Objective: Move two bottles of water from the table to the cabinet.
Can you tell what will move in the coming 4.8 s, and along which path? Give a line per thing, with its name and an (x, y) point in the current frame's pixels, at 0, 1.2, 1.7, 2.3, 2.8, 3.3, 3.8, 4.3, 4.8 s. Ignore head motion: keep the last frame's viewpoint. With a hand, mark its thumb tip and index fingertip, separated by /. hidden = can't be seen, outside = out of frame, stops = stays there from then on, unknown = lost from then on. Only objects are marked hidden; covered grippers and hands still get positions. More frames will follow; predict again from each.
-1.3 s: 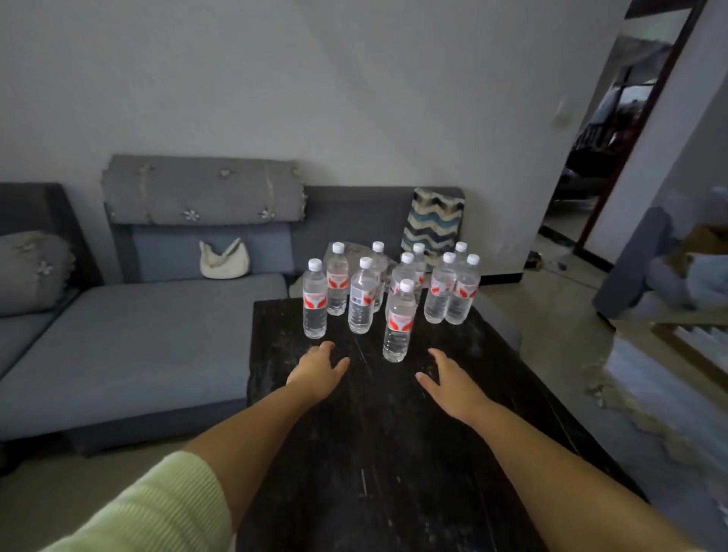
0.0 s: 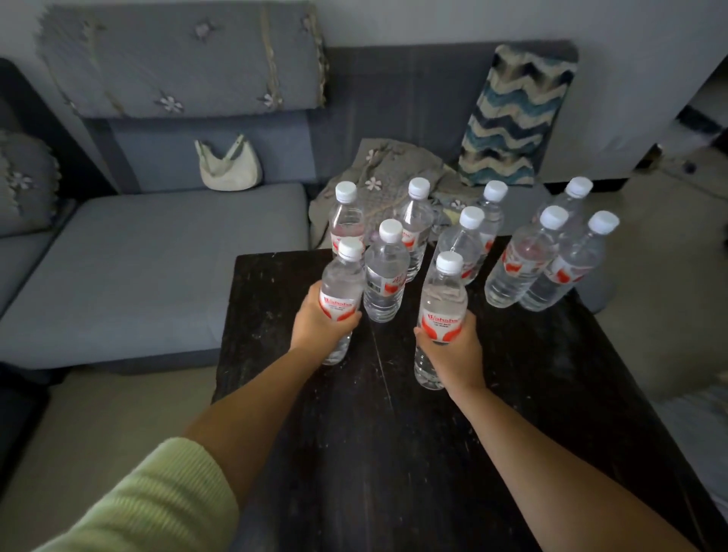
clear water bottle with red label: (340, 298) outside hidden hidden hidden hidden hidden hidden hidden
left hand: (360, 316)/(334, 284) outside unknown
right hand: (412, 333)/(445, 308) outside unknown

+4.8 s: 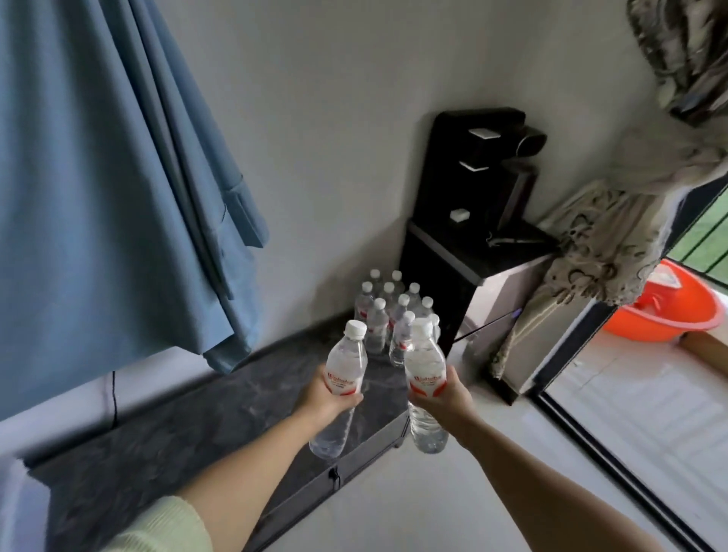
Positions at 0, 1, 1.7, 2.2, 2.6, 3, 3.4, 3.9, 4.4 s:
clear water bottle with red label: (341, 385) (334, 316) (336, 311) (341, 305) (341, 305) (341, 305) (341, 305) hidden hidden
clear water bottle with red label: (425, 382) (355, 329) (352, 320) (354, 319) (354, 319) (354, 319) (354, 319) hidden hidden
left hand: (364, 397)/(341, 373) (344, 320)/(335, 316) (338, 318)/(320, 306) (364, 233)/(352, 214) (359, 171)/(341, 150) (352, 178)/(326, 157) (271, 216)/(225, 195) outside unknown
right hand: (403, 396)/(425, 371) (338, 321)/(362, 321) (343, 321)/(361, 314) (382, 234)/(399, 224) (397, 180)/(409, 164) (381, 175)/(385, 158) (306, 197)/(300, 173) (131, 418)/(97, 368) unknown

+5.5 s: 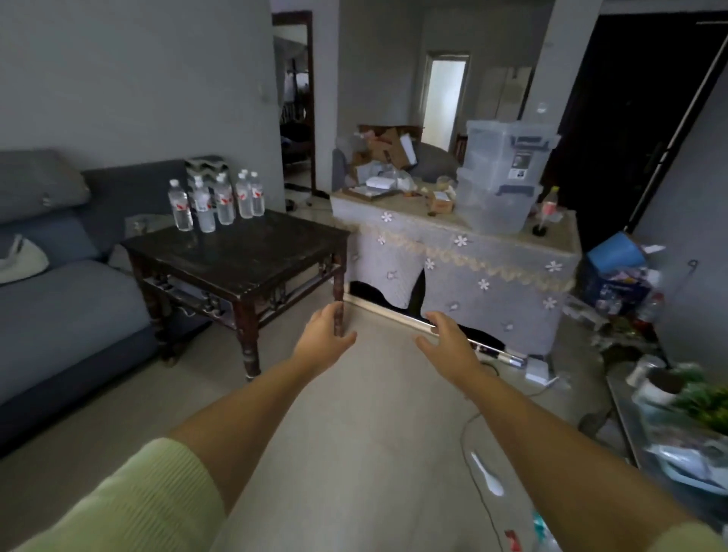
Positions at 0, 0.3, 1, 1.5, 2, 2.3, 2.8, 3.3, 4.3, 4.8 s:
clear water bottle with red label: (245, 196) (245, 196) (245, 196) (245, 196) (245, 196) (245, 196) (242, 193) (243, 203) (266, 203) (336, 199)
clear water bottle with red label: (257, 195) (257, 195) (257, 195) (257, 195) (257, 195) (257, 195) (255, 191) (257, 193) (293, 193) (358, 195)
left hand: (355, 336)/(340, 306) (324, 291)/(311, 271) (320, 230)/(311, 223) (288, 219)/(277, 214) (257, 206)/(247, 203) (256, 204)/(245, 201) (255, 196)/(240, 195) (255, 205)/(240, 204) (276, 208)/(264, 206) (340, 207)/(337, 203)
right hand: (414, 340)/(424, 321) (367, 299)/(375, 285) (349, 234)/(351, 229) (318, 219)/(319, 215) (284, 206)/(285, 204) (276, 202)/(276, 200) (256, 204)/(255, 198) (255, 205)/(253, 200) (290, 204)/(292, 200) (352, 205)/(358, 202)

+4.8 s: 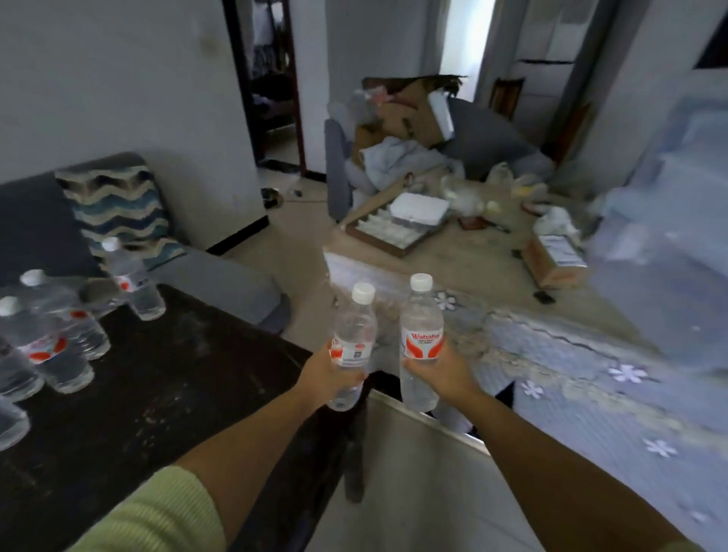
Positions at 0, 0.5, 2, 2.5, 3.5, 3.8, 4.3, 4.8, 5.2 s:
clear water bottle with red label: (353, 346) (632, 417) hidden hidden hidden hidden hidden hidden hidden
clear water bottle with red label: (421, 341) outside hidden hidden hidden hidden hidden hidden hidden
left hand: (367, 376)/(356, 353) (648, 465)/(625, 434) unknown
right hand: (402, 363)/(415, 338) (725, 493)/outside unknown

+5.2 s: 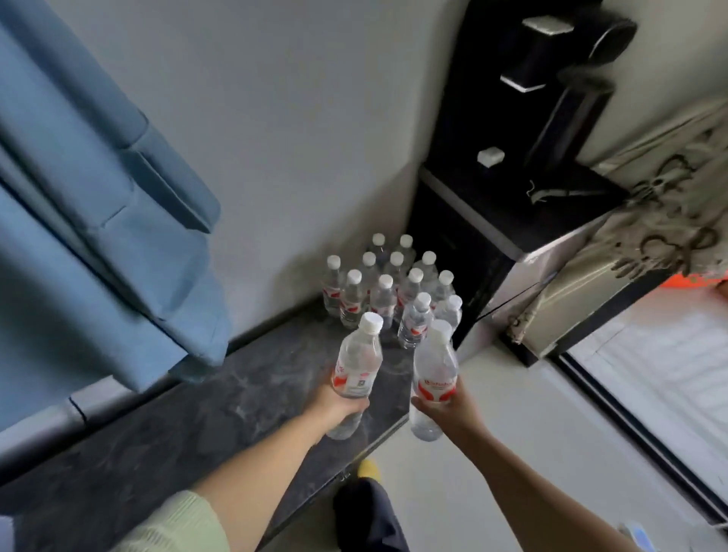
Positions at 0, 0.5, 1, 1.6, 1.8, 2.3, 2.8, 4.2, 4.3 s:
clear water bottle with red label: (355, 373) (357, 327) (365, 326) (362, 321) (362, 321) (362, 321) (362, 321) hidden hidden
clear water bottle with red label: (433, 379) (396, 331) (395, 331) (388, 329) (388, 329) (388, 329) (388, 329) hidden hidden
left hand: (373, 404)/(356, 384) (370, 339)/(355, 323) (372, 340)/(362, 314) (374, 282)/(357, 253) (380, 233)/(369, 208) (380, 172)/(374, 150) (365, 183)/(347, 168) unknown
right hand: (413, 406)/(432, 381) (374, 338)/(395, 331) (380, 341)/(398, 334) (393, 294)/(413, 285) (410, 255)/(422, 249) (418, 182)/(430, 170) (414, 179)/(413, 166) unknown

